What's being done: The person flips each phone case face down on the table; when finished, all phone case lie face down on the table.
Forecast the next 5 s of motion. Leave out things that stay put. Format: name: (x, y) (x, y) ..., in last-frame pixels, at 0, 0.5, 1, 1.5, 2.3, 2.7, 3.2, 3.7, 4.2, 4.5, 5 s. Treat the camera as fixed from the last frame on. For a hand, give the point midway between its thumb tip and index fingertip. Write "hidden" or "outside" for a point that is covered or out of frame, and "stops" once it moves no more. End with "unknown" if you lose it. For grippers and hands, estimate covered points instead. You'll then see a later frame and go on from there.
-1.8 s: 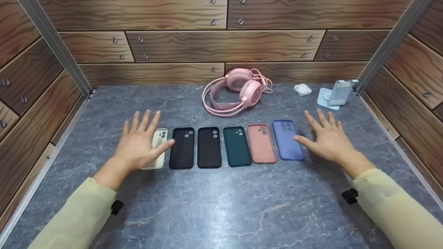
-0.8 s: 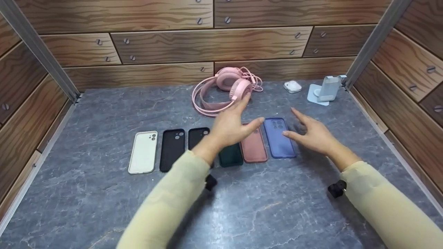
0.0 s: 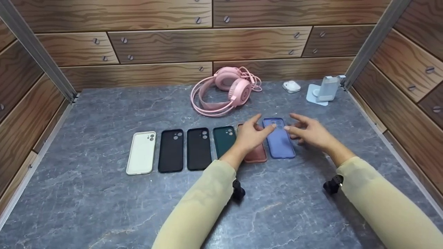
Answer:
left hand: (273, 123) (274, 128) (274, 132) (273, 135) (274, 136) (275, 136) (286, 136) (287, 134) (286, 130) stops

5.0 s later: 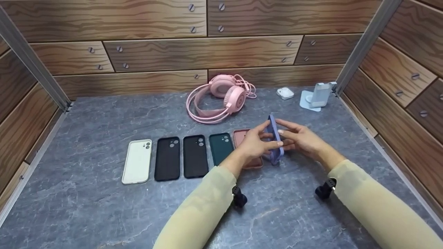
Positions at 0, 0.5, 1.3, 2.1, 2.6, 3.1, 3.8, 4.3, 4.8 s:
left hand: (281, 134) (279, 135) (274, 138) (272, 141) (271, 140) (270, 142) stops

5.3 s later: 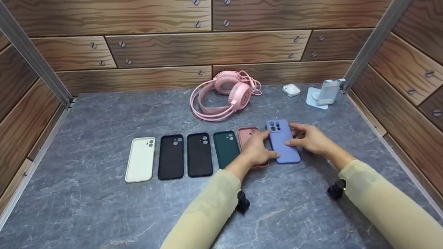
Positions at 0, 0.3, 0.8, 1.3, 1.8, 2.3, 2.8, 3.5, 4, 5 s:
left hand: (279, 144) (279, 144) (280, 145) (277, 140) (256, 134) (249, 137) (250, 143) stops
right hand: (291, 136) (291, 137) (291, 137) (291, 137) (292, 131) (276, 133) (267, 140) (266, 144) (265, 145) (268, 143)

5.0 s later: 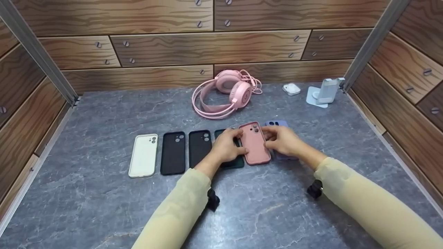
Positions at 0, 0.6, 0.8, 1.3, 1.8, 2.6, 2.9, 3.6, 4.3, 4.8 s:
left hand: (252, 142) (253, 144) (253, 144) (254, 144) (253, 136) (261, 134) (261, 134) (260, 133) (259, 132) (250, 133)
right hand: (269, 140) (269, 138) (269, 137) (268, 134) (268, 133) (263, 132) (261, 131) (259, 131) (255, 134) (254, 136)

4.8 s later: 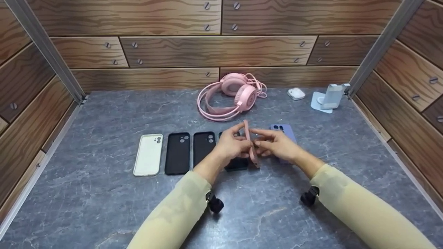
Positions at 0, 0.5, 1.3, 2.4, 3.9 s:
pink phone case: (251, 144) (250, 144) (255, 138) (261, 139) (261, 144)
right hand: (258, 139) (257, 142) (265, 136) (271, 137) (270, 143)

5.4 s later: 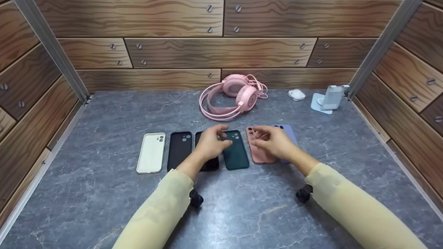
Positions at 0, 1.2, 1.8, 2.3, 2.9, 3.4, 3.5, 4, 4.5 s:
left hand: (236, 137) (232, 146) stops
right hand: (258, 138) (249, 145) (248, 147) (246, 147) (248, 147) (247, 144) stops

